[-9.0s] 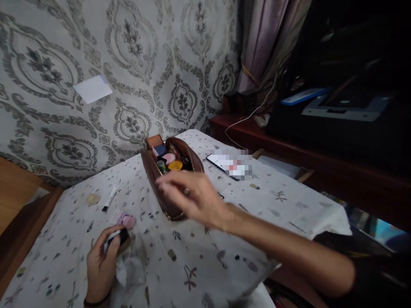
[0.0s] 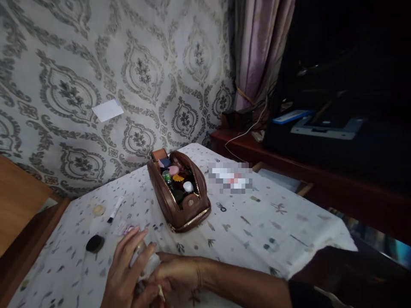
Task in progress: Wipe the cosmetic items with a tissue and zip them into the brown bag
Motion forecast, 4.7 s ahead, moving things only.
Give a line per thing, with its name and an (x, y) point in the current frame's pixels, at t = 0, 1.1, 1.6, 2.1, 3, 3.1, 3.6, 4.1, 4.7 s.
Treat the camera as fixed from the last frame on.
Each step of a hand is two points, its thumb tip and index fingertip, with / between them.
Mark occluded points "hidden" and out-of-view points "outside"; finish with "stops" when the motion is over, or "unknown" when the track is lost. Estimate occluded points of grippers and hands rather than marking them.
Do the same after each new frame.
gold tube with white cap: (148, 269) (145, 267) (150, 272) (149, 255) (139, 253) (133, 254) (131, 257) (130, 246) (124, 261)
white tissue: (149, 264) (131, 287) (135, 277) (154, 288) (122, 282) (113, 281) (101, 267) (155, 257) (105, 280)
left hand: (154, 278)/(155, 248) (123, 247)/(131, 232) (118, 226)/(137, 239) (137, 245)/(143, 228) (139, 265)/(138, 259) (132, 269)/(130, 265) (115, 249)/(112, 236) (148, 263)/(154, 239) (103, 243)/(111, 241)

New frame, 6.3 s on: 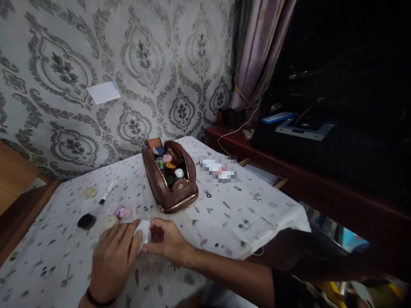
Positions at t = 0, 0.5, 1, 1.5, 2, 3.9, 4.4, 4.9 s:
gold tube with white cap: (132, 234) (127, 240) (133, 236) (126, 235) (128, 227) (132, 229) (144, 236) (154, 232)
white tissue: (142, 231) (113, 230) (137, 232) (101, 238) (113, 247) (112, 253) (105, 231) (119, 222)
left hand: (139, 235)/(141, 223) (116, 223)/(115, 223) (136, 231)/(142, 228) (99, 215)/(108, 215) (101, 223)/(108, 214) (112, 227)/(108, 229) (126, 218)/(122, 209) unknown
right hand: (138, 255)/(146, 236) (138, 249)/(141, 228) (138, 247)/(143, 233) (139, 244)/(144, 229) (150, 229)/(152, 221) (157, 230)/(154, 219) (163, 262)/(161, 237) (177, 250)/(161, 242)

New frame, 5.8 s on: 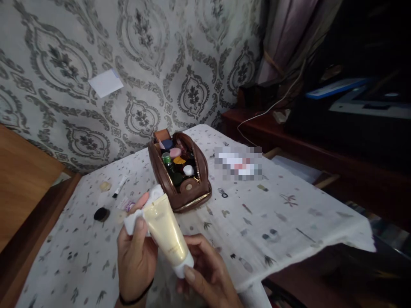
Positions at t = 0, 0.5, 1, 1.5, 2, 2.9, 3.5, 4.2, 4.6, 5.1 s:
gold tube with white cap: (167, 233) (176, 236) (203, 204) (236, 166) (196, 148) (189, 155) (171, 165) (167, 166) stops
white tissue: (138, 217) (143, 219) (148, 221) (179, 215) (183, 202) (178, 208) (179, 209) (181, 208) (182, 208) (178, 214)

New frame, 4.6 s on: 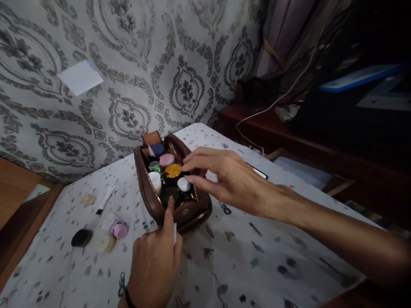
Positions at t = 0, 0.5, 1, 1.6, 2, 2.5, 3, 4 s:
white tissue: (175, 234) (168, 252) (173, 242) (178, 233) hidden hidden hidden (146, 229)
left hand: (169, 231)/(165, 201) (163, 234)/(160, 206) (164, 232)/(166, 209) (169, 236)/(170, 212) (168, 236)/(172, 215) (166, 235)/(172, 217) (159, 241)/(163, 212) (154, 222)/(155, 201)
right hand: (188, 176)/(179, 175) (209, 204)/(200, 204) (179, 178)/(175, 179) (180, 180)/(177, 184) (170, 201)/(172, 188) (168, 202)/(172, 186) (171, 198)/(172, 186) (176, 195)/(176, 186)

